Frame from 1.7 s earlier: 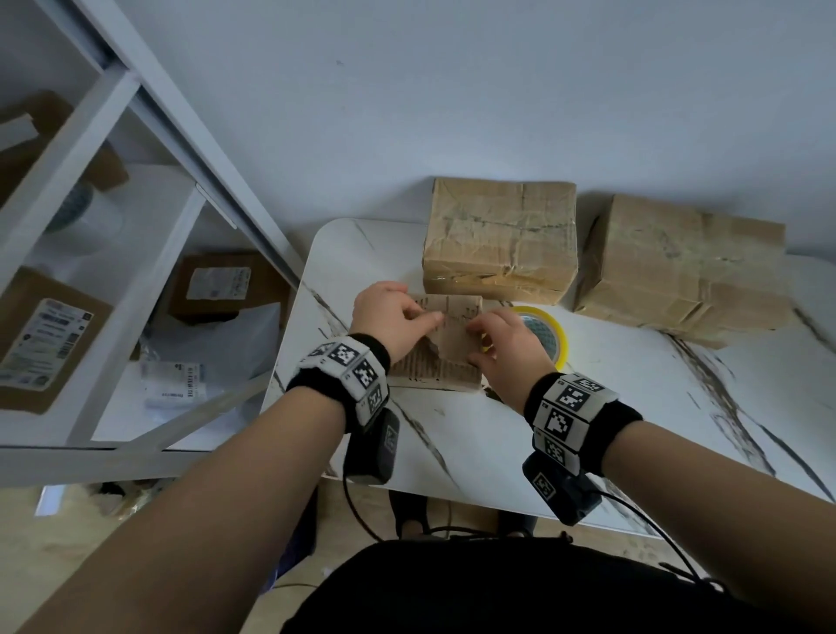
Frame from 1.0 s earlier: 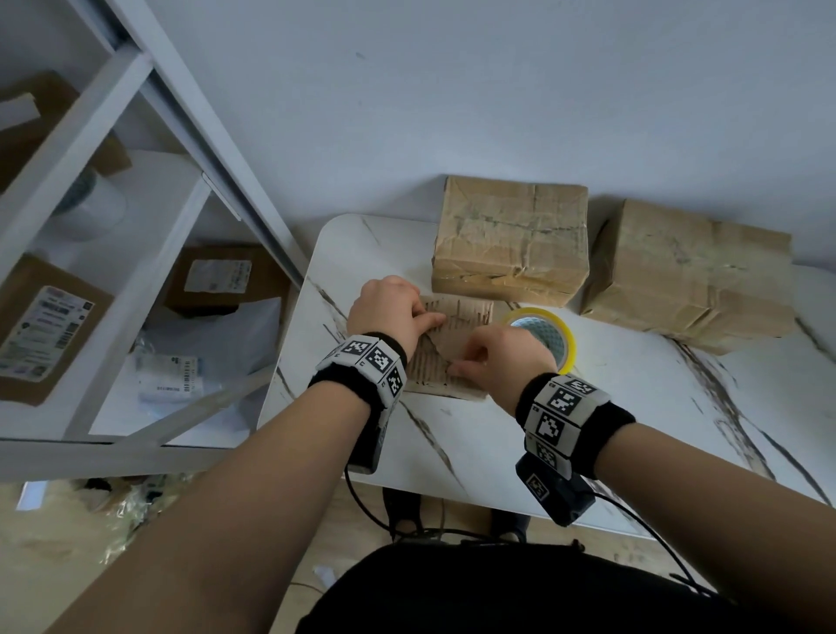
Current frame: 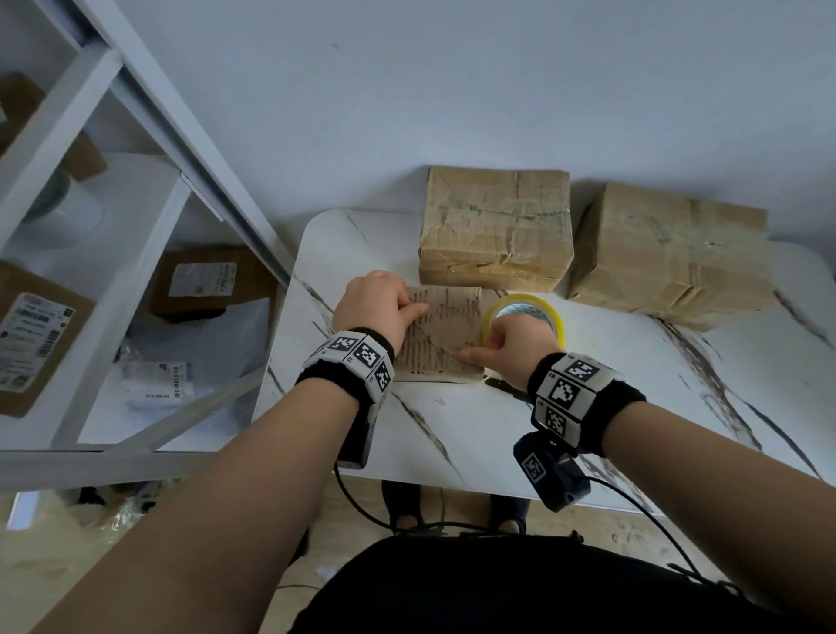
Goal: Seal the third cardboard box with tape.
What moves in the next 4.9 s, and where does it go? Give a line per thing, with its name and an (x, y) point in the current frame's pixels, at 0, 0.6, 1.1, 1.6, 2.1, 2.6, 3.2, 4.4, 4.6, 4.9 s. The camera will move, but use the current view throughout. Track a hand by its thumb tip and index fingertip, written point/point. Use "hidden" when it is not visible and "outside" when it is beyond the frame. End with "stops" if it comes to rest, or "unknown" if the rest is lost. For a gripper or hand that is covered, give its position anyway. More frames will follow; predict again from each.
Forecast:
yellow tape roll: (524, 325) (522, 335) (543, 320) (537, 308) (538, 301) (553, 325) (528, 313) (524, 339) (525, 322) (539, 331)
left hand: (427, 298)/(407, 313) (437, 291)/(436, 270) (520, 258)/(502, 243) (537, 260)/(538, 230) (527, 249)/(527, 258) (489, 243)/(492, 255) (475, 262)/(452, 230) (451, 275)/(443, 249) (440, 273)/(436, 253) (450, 274)/(445, 259)
right hand: (458, 349)/(496, 351) (529, 343)/(557, 354) (569, 308)/(593, 304) (559, 286)/(581, 275) (548, 273)/(566, 245) (526, 299)/(516, 270) (491, 308)/(486, 240) (471, 291)/(480, 296) (465, 295)/(489, 257) (492, 283)/(489, 279)

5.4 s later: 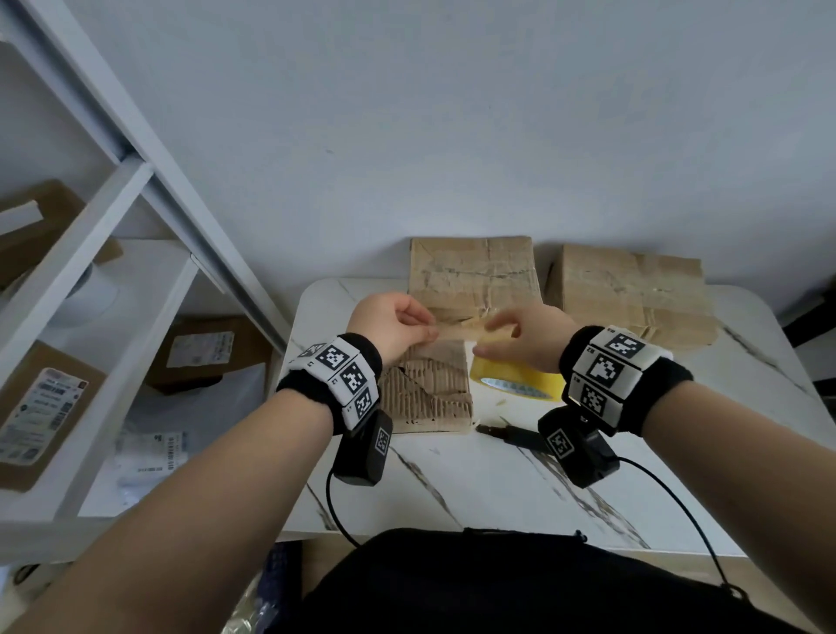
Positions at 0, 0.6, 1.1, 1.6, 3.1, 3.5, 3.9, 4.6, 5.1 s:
small cardboard box: (425, 388) (425, 388) (425, 388) (425, 388) (421, 385) (418, 386) (413, 383) (386, 357) (386, 357)
yellow tape roll: (517, 370) (526, 378) (529, 372) (507, 371) (509, 377) (501, 379) (497, 384) (496, 381) (463, 395)
black utility knife: (529, 439) (529, 439) (529, 439) (529, 439) (529, 439) (529, 439) (529, 439) (555, 434) (543, 392)
left hand: (439, 331)/(436, 322) (399, 331)/(394, 322) (361, 347)/(347, 340) (348, 353)/(335, 347) (408, 363)/(361, 328) (409, 377)/(373, 329) (406, 367)/(380, 331) (491, 414)/(459, 401) (438, 373)/(430, 398)
right hand: (472, 346)/(485, 332) (479, 341)/(521, 357) (476, 343)/(524, 353) (453, 350)/(504, 347) (464, 338)/(499, 351) (484, 342)/(516, 366) (494, 344)/(510, 367) (564, 443)/(558, 430) (550, 402)/(548, 400)

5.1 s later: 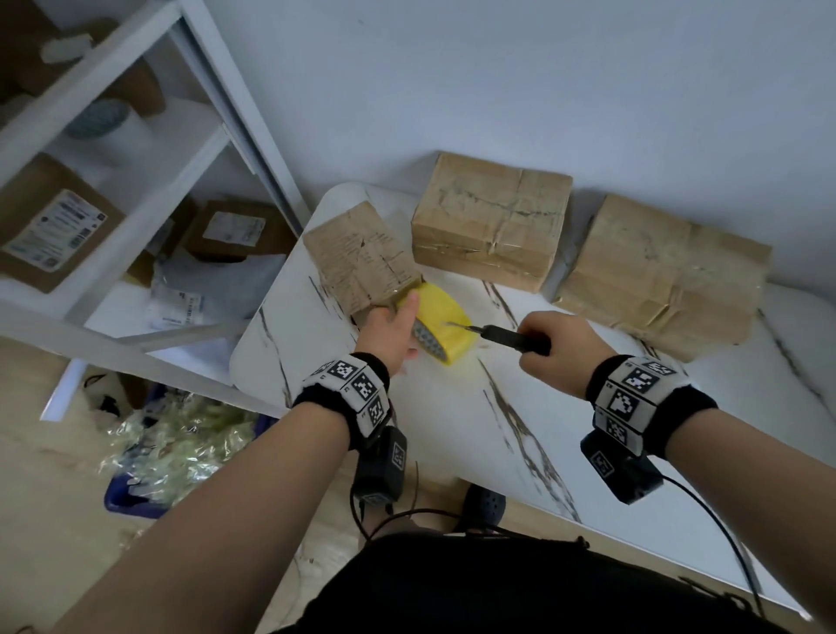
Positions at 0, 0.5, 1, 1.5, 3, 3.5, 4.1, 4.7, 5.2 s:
yellow tape roll: (440, 324) (418, 345) (417, 344) (413, 344) (411, 353) (410, 360) (405, 368) (418, 376) (419, 357)
black utility knife: (517, 340) (460, 291) (431, 284) (435, 287) hidden hidden hidden hidden (496, 339)
left hand: (418, 293)/(409, 319) (415, 322)/(407, 321) (415, 321)/(402, 318) (410, 319)/(397, 315) (413, 335)/(401, 310) (413, 345)/(402, 317) (413, 351)/(401, 324) (431, 365)/(423, 329) (434, 354)/(411, 312)
right hand: (522, 352)/(520, 349) (457, 293)/(441, 286) (442, 279)/(439, 290) (458, 283)/(456, 294) (409, 307)/(408, 309) (402, 310)/(410, 314) (409, 301)/(403, 302) (427, 326)/(427, 327) (448, 305)/(442, 312)

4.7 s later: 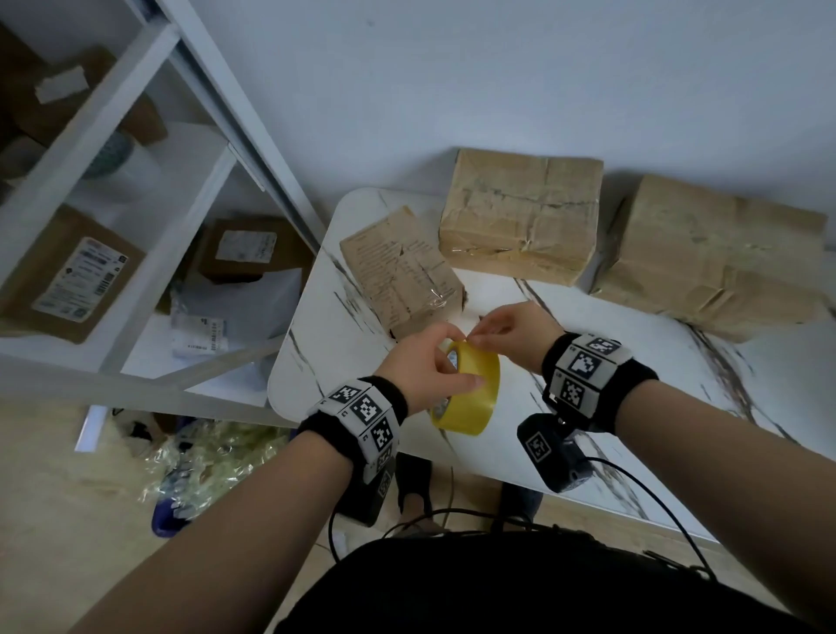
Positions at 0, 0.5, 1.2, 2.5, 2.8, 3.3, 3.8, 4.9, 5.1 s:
small cardboard box: (401, 272) (401, 272) (401, 272) (406, 275) (411, 294) (418, 300) stops
yellow tape roll: (466, 388) (465, 369) (484, 343) (485, 332) (493, 322) (497, 315) (534, 319) (509, 317) (509, 310)
left hand: (480, 377)/(465, 339) (482, 365)/(449, 322) (497, 272)/(493, 290) (378, 290)/(364, 251) (397, 299)/(372, 288) (448, 253)/(443, 275) (407, 245)/(410, 262) (341, 269)/(327, 297) (340, 274)/(328, 304)
right hand: (468, 336)/(468, 337) (490, 313)/(483, 320) (496, 289)/(501, 244) (468, 272)/(466, 281) (467, 271)/(467, 282) (460, 272)/(475, 246) (479, 272)/(517, 287) (468, 280)/(513, 287) (465, 277)/(507, 274)

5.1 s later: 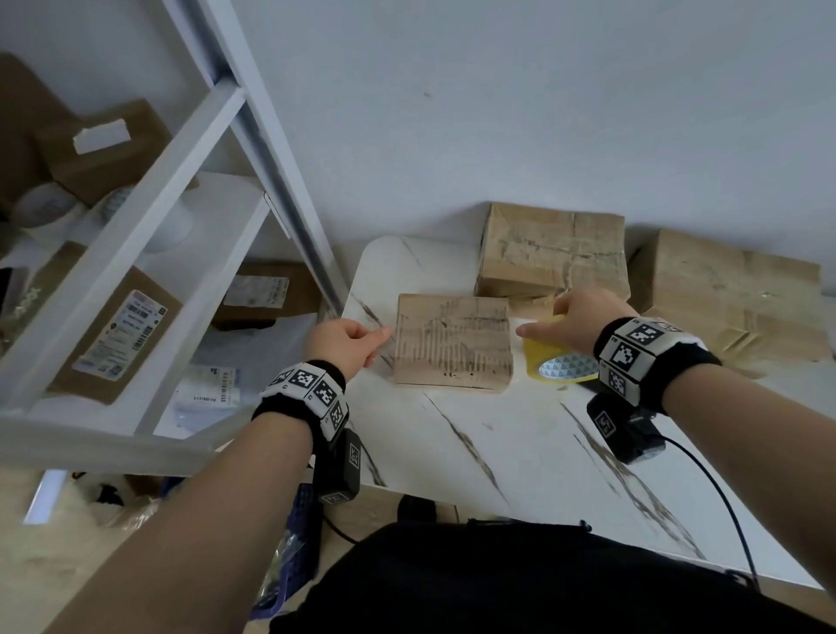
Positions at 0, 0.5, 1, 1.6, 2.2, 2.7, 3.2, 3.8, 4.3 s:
small cardboard box: (452, 342) (452, 342) (452, 341) (444, 342) (428, 337) (453, 320) (401, 336) (387, 341) (410, 340)
yellow tape roll: (563, 356) (554, 355) (541, 353) (527, 381) (537, 381) (526, 318) (496, 307) (445, 337) (476, 321)
left hand: (389, 323)/(376, 352) (390, 327)/(382, 354) (387, 346)/(383, 339) (482, 378)/(453, 306) (479, 411)/(514, 313) (488, 372)/(463, 284) (414, 377)/(376, 294) (412, 386)/(366, 293) (440, 370)/(414, 284)
right hand: (518, 325)/(551, 319) (515, 324)/(548, 314) (500, 329)/(535, 335) (489, 349)/(524, 367) (516, 361)/(541, 383) (513, 270)/(539, 299) (447, 283)/(499, 288) (397, 311)/(447, 318) (437, 276)/(482, 299)

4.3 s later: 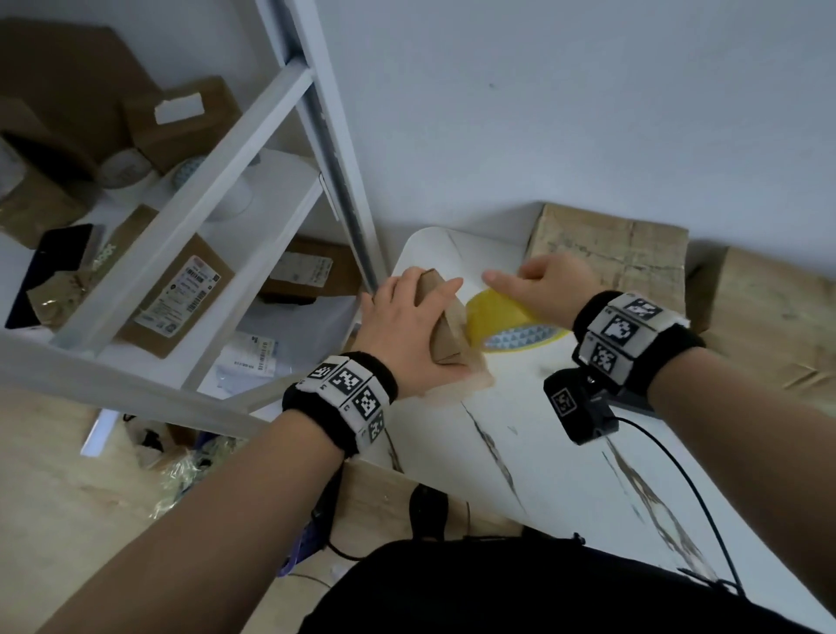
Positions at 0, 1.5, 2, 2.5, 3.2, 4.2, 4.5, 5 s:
small cardboard box: (444, 333) (390, 359) (392, 356) (399, 356) (456, 323) (430, 337) (424, 336) (422, 339)
yellow tape roll: (513, 323) (495, 342) (494, 334) (482, 346) (539, 323) (532, 315) (505, 330) (488, 336)
left hand: (471, 368)/(455, 278) (376, 417)/(352, 347) (374, 416)/(351, 344) (437, 399)/(415, 304) (480, 368)/(472, 280) (427, 386)/(405, 290) (422, 386)/(397, 289) (458, 373)/(443, 272)
right hand: (480, 273)/(523, 301) (451, 325)/(496, 324) (449, 321)/(501, 319) (441, 332)/(490, 330) (519, 313)/(557, 319) (482, 297)/(527, 298) (459, 308)/(506, 314) (444, 317)/(493, 317)

